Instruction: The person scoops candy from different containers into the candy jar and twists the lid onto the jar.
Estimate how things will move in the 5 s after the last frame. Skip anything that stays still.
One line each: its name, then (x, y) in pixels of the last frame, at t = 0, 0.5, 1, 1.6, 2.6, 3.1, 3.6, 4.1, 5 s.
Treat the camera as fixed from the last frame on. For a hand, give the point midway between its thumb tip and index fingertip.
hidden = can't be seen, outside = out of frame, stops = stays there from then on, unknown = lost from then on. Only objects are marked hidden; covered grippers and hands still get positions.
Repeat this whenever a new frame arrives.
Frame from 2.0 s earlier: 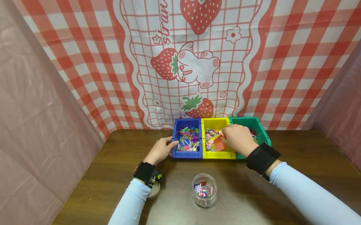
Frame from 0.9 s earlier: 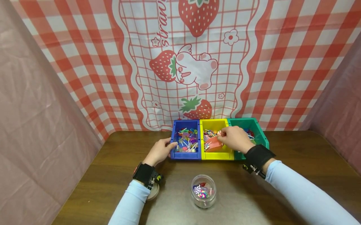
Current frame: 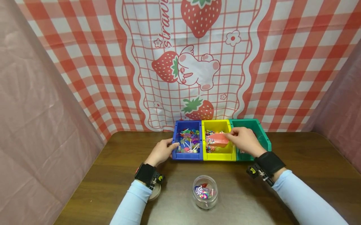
small pink plastic scoop: (218, 140) (219, 146) (218, 156) (215, 173) (211, 182) (212, 182) (213, 181) (211, 177) (215, 159)
right hand: (230, 138) (233, 142) (229, 149) (224, 163) (218, 173) (218, 173) (219, 173) (218, 171) (228, 153)

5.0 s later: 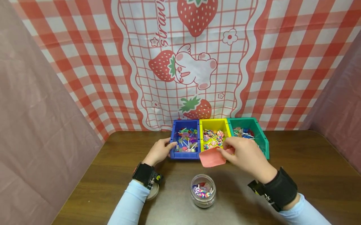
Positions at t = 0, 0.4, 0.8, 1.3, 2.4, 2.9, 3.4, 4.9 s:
small pink plastic scoop: (213, 157) (223, 144) (220, 142) (217, 142) (214, 140) (211, 140) (210, 137) (212, 142)
right hand: (225, 152) (234, 142) (228, 138) (224, 136) (223, 136) (218, 134) (218, 131) (221, 135)

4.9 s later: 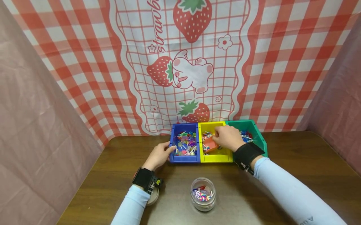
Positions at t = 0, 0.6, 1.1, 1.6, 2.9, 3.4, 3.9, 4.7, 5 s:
small pink plastic scoop: (210, 144) (214, 141) (216, 151) (215, 172) (216, 174) (244, 134) (250, 139) (247, 137) (249, 141)
right hand: (219, 138) (225, 136) (229, 145) (227, 162) (228, 168) (258, 132) (261, 137) (255, 137) (256, 138)

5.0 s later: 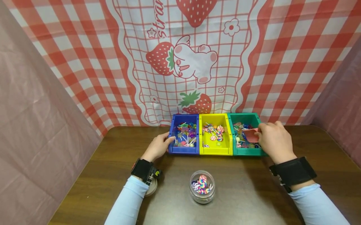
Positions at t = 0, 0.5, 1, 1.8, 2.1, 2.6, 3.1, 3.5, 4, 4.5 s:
small pink plastic scoop: (252, 135) (251, 137) (252, 141) (249, 137) (249, 136) (250, 135) (254, 129) (243, 132) (223, 158) (215, 171)
right hand: (259, 133) (259, 133) (261, 138) (261, 135) (263, 134) (264, 132) (269, 128) (259, 131) (238, 150) (226, 164)

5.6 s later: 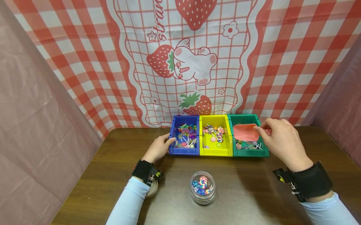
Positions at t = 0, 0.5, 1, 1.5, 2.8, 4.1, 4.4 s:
small pink plastic scoop: (246, 133) (252, 131) (249, 132) (252, 137) (244, 132) (247, 137) (244, 136)
right hand: (259, 131) (263, 131) (259, 134) (260, 135) (252, 132) (259, 137) (255, 136)

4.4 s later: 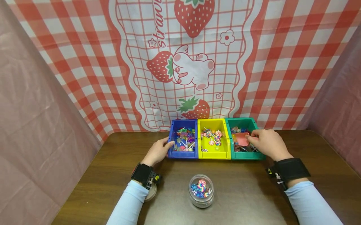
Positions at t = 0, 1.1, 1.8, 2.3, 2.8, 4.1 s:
small pink plastic scoop: (241, 139) (248, 134) (235, 135) (218, 159) (212, 174) (252, 136)
right hand: (251, 139) (261, 135) (249, 135) (232, 153) (223, 167) (261, 135)

